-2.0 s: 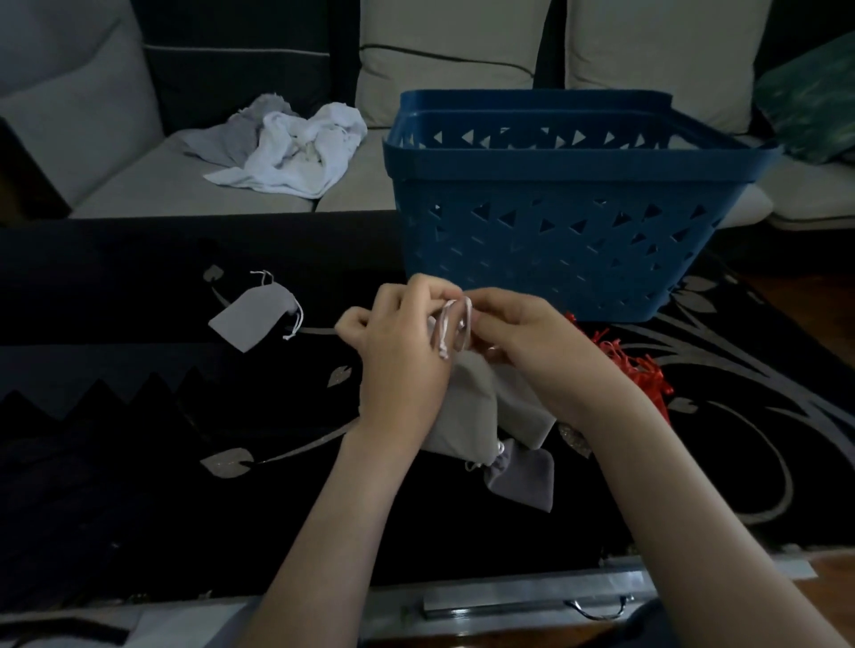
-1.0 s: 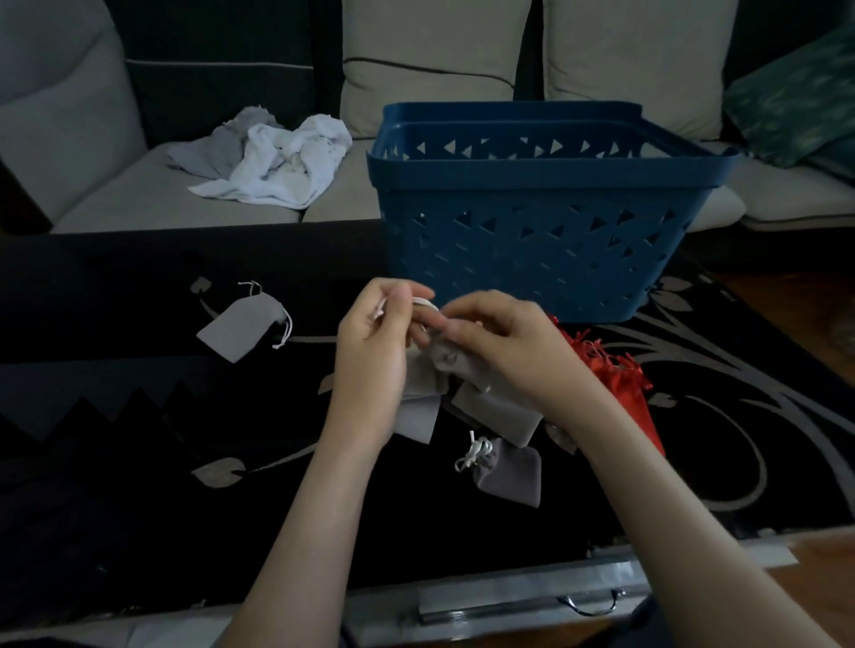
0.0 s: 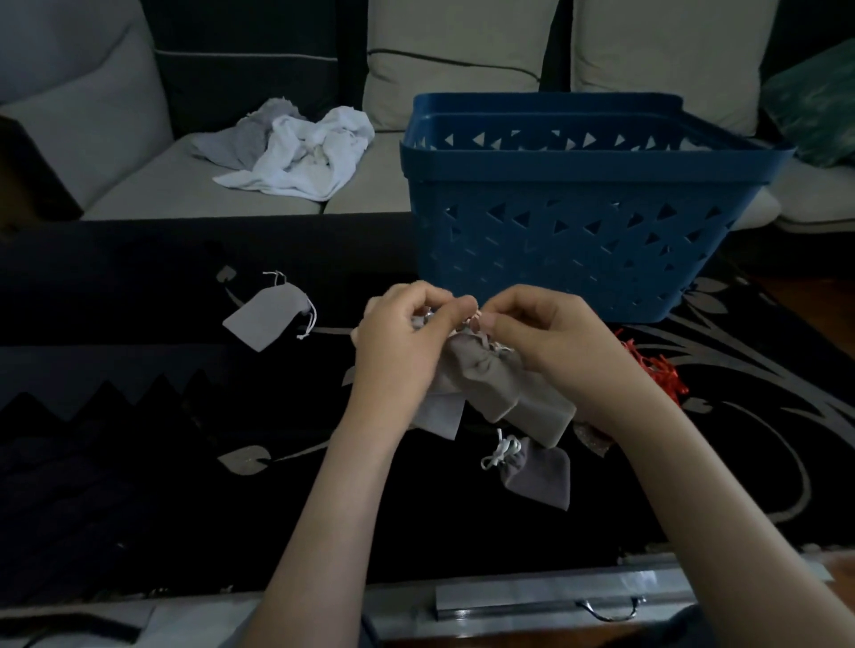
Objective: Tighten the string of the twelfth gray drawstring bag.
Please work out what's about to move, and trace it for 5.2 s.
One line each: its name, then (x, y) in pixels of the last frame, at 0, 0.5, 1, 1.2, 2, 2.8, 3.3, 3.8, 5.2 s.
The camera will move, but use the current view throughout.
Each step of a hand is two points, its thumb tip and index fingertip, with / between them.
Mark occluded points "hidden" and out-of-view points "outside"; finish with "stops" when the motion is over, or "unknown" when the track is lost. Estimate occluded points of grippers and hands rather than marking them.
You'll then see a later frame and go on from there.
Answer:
gray drawstring bag: (481, 377) (503, 386) (495, 413) (481, 413) (495, 376) (455, 365) (476, 386) (525, 395) (508, 402)
left hand: (475, 293)/(469, 315) (492, 312)/(499, 337) (520, 346)/(511, 352) (513, 340)/(493, 364) (494, 325)/(506, 321) (450, 292)/(478, 301) (468, 306)/(464, 310) (493, 323)/(504, 341) (487, 319)/(507, 330)
right hand: (477, 316)/(473, 328) (484, 301)/(468, 294) (482, 312)/(478, 317) (482, 311)/(475, 320) (472, 311)/(484, 321) (457, 335)/(464, 333) (495, 342)/(498, 357) (518, 306)/(510, 330) (487, 338)/(501, 362)

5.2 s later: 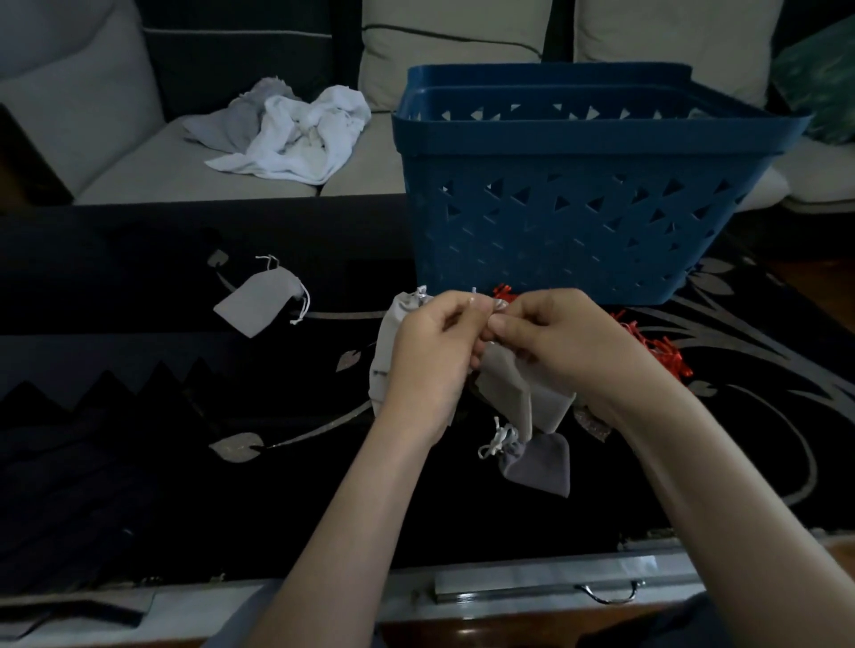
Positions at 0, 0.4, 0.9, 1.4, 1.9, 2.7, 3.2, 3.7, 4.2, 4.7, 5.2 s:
gray drawstring bag: (505, 385) (489, 369) (495, 370) (531, 381) (520, 367) (513, 357) (490, 360) (489, 355) (495, 331) (371, 345) (363, 348)
gray drawstring bag: (258, 301) (258, 301) (258, 301) (258, 301) (258, 301) (258, 301) (258, 301) (258, 301) (258, 301) (250, 291) (314, 265)
left hand: (484, 299)/(504, 310) (476, 280)/(495, 290) (486, 283)/(499, 292) (505, 325)/(509, 325) (490, 304)/(482, 302) (491, 288)/(488, 291) (483, 285)/(480, 278) (483, 284)/(476, 293) (451, 311)/(458, 325) (287, 325)/(285, 301) (294, 272)/(296, 279)
right hand: (484, 319)/(498, 343) (475, 309)/(472, 322) (484, 301)/(485, 318) (504, 320)/(520, 337) (505, 287)/(504, 316) (499, 285)/(500, 303) (498, 285)/(493, 307) (500, 288)/(490, 309) (524, 290)/(516, 305) (322, 282)/(350, 302) (328, 264)/(340, 296)

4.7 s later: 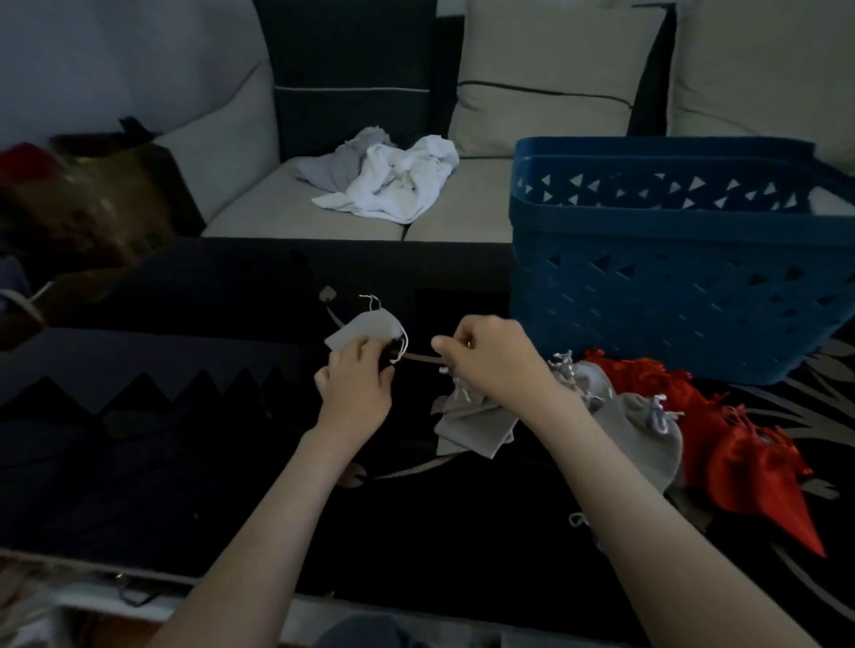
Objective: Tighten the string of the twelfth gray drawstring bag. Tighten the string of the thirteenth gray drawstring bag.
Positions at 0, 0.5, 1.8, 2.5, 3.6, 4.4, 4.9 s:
gray drawstring bag: (365, 333) (429, 320) (665, 465) (651, 483) (658, 470) (622, 450) (630, 497)
left hand: (389, 364)/(388, 342) (405, 322)/(406, 327) (558, 319)/(585, 334) (594, 395)/(617, 410) (589, 363)/(610, 389) (569, 346)/(582, 346) (594, 365)/(576, 366)
right hand: (432, 335)/(454, 354) (440, 319)/(445, 347) (727, 307)/(683, 338) (662, 346)/(650, 381) (614, 348)/(613, 348) (607, 362)/(594, 330) (592, 355)/(570, 386)

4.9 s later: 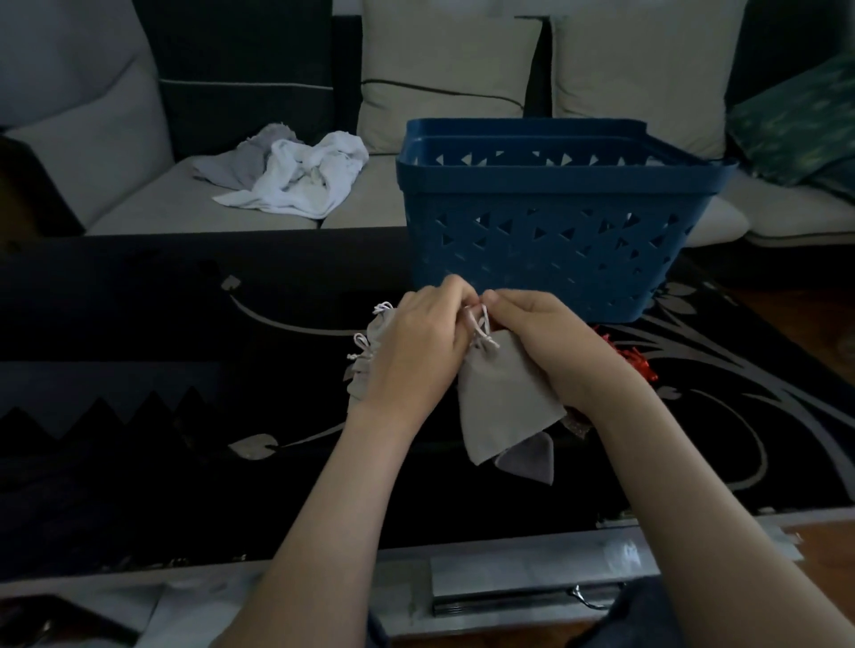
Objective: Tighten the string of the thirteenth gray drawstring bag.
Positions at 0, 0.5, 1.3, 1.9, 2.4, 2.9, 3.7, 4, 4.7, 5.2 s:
gray drawstring bag: (502, 397) (491, 388) (514, 363) (531, 324) (514, 358) (507, 369) (512, 357) (512, 374) (498, 364) (471, 386)
left hand: (478, 303)/(464, 307) (481, 311)/(480, 316) (501, 291)/(502, 301) (447, 278)/(472, 301) (514, 282)/(529, 275) (497, 303)/(490, 288) (505, 295)/(517, 293) (513, 324)/(507, 321) (476, 289)/(493, 297) (486, 302)/(493, 339)
right hand: (477, 295)/(460, 325) (476, 320)/(476, 324) (511, 287)/(518, 279) (593, 255)/(617, 252) (515, 310)/(505, 318) (528, 323)/(528, 329) (505, 291)/(503, 299) (494, 302)/(483, 296) (494, 306)/(488, 317) (523, 332)/(524, 357)

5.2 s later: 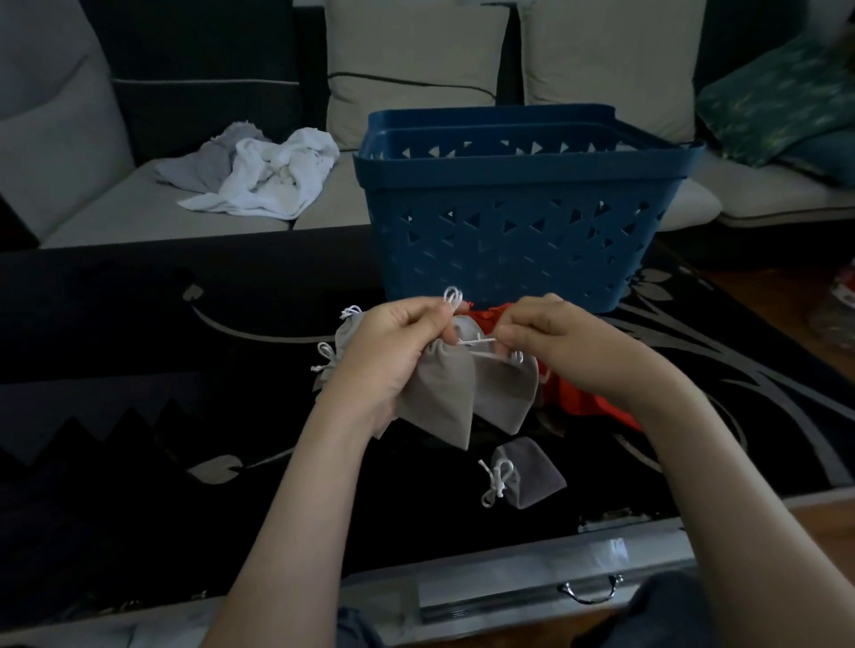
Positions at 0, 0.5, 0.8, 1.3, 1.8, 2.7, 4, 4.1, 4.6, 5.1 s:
gray drawstring bag: (442, 391) (455, 388) (456, 376) (466, 388) (468, 383) (473, 377) (483, 384) (478, 384) (461, 374) (463, 365)
left hand: (453, 302)/(461, 342) (453, 306)/(468, 329) (441, 302)/(452, 328) (468, 311)/(476, 319) (466, 306)/(475, 338) (469, 300)/(483, 311) (453, 319)/(448, 317) (446, 315)/(439, 314) (441, 308)/(435, 309) (422, 297)/(419, 308)
right hand: (494, 331)/(497, 357) (460, 325)/(433, 346) (469, 314)/(492, 359) (475, 315)/(459, 323) (466, 325)/(465, 303) (484, 305)/(469, 310) (463, 318)/(461, 329) (455, 315)/(451, 326) (443, 309)/(430, 309) (459, 300)/(463, 314)

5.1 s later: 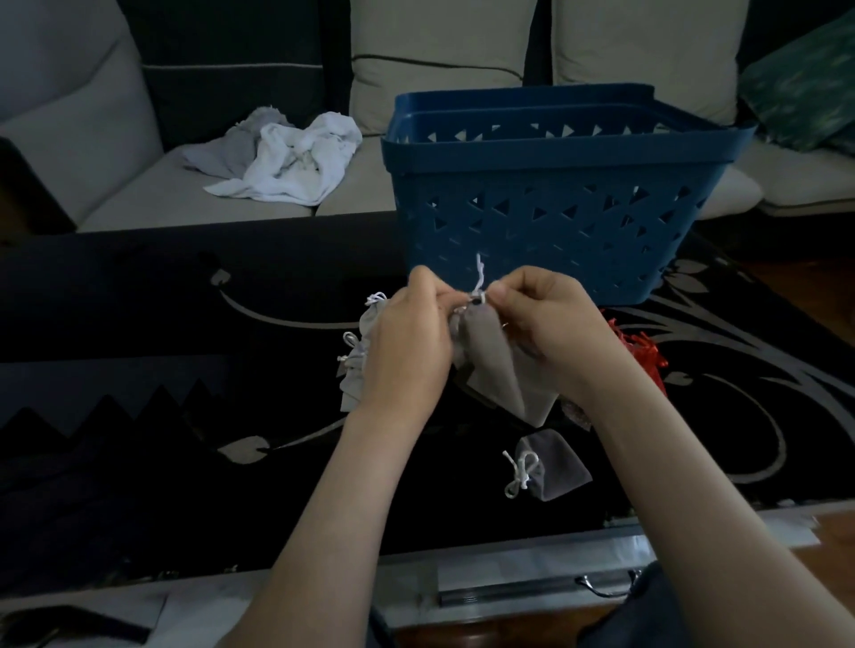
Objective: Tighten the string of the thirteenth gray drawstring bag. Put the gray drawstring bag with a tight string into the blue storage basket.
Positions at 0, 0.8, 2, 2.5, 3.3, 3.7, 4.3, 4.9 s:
gray drawstring bag: (357, 361) (357, 361) (357, 361) (357, 361) (382, 388) (441, 339) (398, 347) (403, 335)
gray drawstring bag: (490, 355) (452, 370) (442, 351) (441, 334) (316, 325) (317, 326) (374, 318) (392, 297)
gray drawstring bag: (529, 391) (529, 391) (475, 379) (461, 368) (308, 334) (308, 333) (350, 338) (357, 320)
left hand: (450, 285)/(446, 296) (480, 351)/(458, 350) (469, 340)/(481, 339) (462, 321)/(478, 318) (312, 306)/(325, 308) (309, 304)/(320, 299) (399, 322)/(408, 306) (371, 284)/(415, 283)
right hand: (487, 289)/(492, 304) (526, 295)/(524, 297) (455, 326)/(460, 281) (455, 309)/(459, 275) (392, 358)/(408, 361) (463, 315)/(450, 287) (393, 342)/(396, 327) (411, 310)/(422, 334)

